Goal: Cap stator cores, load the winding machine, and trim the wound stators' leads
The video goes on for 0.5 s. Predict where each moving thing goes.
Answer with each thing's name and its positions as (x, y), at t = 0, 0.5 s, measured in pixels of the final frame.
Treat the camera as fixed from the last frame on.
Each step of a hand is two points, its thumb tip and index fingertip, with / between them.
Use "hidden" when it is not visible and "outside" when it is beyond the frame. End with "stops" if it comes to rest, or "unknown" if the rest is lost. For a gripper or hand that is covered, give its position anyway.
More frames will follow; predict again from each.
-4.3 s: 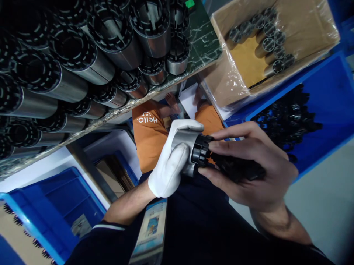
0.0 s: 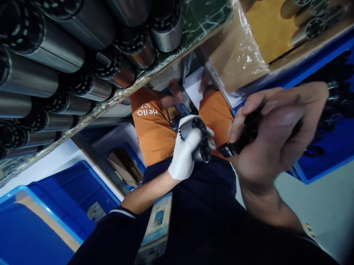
steel stator core: (191, 130) (174, 135)
handful of black plastic end caps: (249, 131) (223, 143)
left hand: (199, 128)/(199, 120) (202, 139)/(181, 128)
right hand: (279, 99)/(261, 121) (213, 151)/(211, 138)

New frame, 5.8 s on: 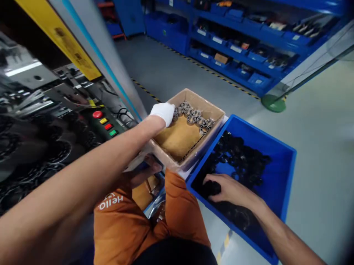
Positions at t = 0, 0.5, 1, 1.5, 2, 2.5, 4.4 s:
steel stator core: hidden hidden (174, 185) outside outside (77, 264) (99, 242)
steel stator core: hidden hidden (172, 221) outside outside outside outside
handful of black plastic end caps: (211, 188) (216, 197) (228, 188) outside outside hidden outside
left hand: (173, 118)/(172, 113) (173, 121)/(176, 119) (164, 188)/(185, 187) outside/(116, 246) outside/(107, 253) outside/(101, 238) (84, 228)/(105, 227)
right hand: (210, 198)/(203, 186) (221, 206)/(201, 195) (218, 193)/(216, 171) outside outside unknown

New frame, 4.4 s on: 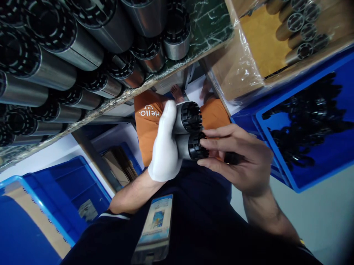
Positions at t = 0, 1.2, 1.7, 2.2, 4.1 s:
steel stator core: (185, 118) (199, 137) (201, 133) (212, 140) (185, 120)
steel stator core: (189, 146) (197, 155) (196, 154) (208, 162) (186, 150)
few black plastic end caps: hidden (303, 118) (318, 123) (244, 143) (200, 151)
left hand: (171, 97)/(190, 107) (195, 131)/(206, 137) (197, 122)/(213, 132) (209, 124)/(217, 131) (173, 105)/(189, 108)
right hand: (195, 160)/(198, 147) (291, 117)/(287, 109) (302, 120)/(309, 116) (234, 140)/(240, 145) (193, 166)/(201, 143)

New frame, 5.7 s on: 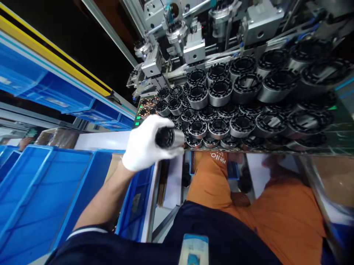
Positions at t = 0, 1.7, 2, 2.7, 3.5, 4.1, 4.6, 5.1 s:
steel stator core: (170, 138) (149, 123) hidden hidden hidden hidden hidden hidden
steel stator core: hidden hidden hidden hidden hidden outside (339, 232) (321, 220)
steel stator core: hidden hidden hidden hidden hidden outside (331, 264) (322, 256)
left hand: (182, 149)/(172, 127) (158, 124)/(147, 111) (226, 160)/(206, 128) outside unknown

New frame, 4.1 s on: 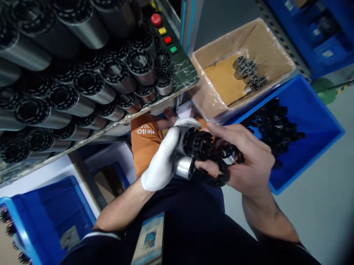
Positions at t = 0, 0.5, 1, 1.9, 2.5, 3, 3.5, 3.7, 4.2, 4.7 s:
steel stator core: (185, 141) (174, 141) (168, 140) (160, 138) (173, 138) (179, 141) (165, 132) (163, 130) (175, 144) (174, 148)
steel stator core: (184, 167) (172, 165) (171, 163) (169, 160) (174, 160) (177, 162) (180, 147) (187, 157) (177, 159) (177, 171)
handful of black plastic end caps: (215, 156) (198, 151) (194, 155) (203, 161) (202, 170) (202, 163) (203, 157) (208, 158) (196, 155) (196, 160)
left hand: (176, 122)/(197, 125) (171, 131)/(189, 131) unknown
right hand: (195, 161)/(208, 127) (180, 160)/(188, 130) (180, 161)/(180, 141) (187, 168)/(186, 156) (185, 169)/(182, 168) (185, 173)/(181, 175) (183, 160)/(190, 141) (187, 170)/(191, 149) (187, 162)/(179, 146) (183, 171)/(181, 149)

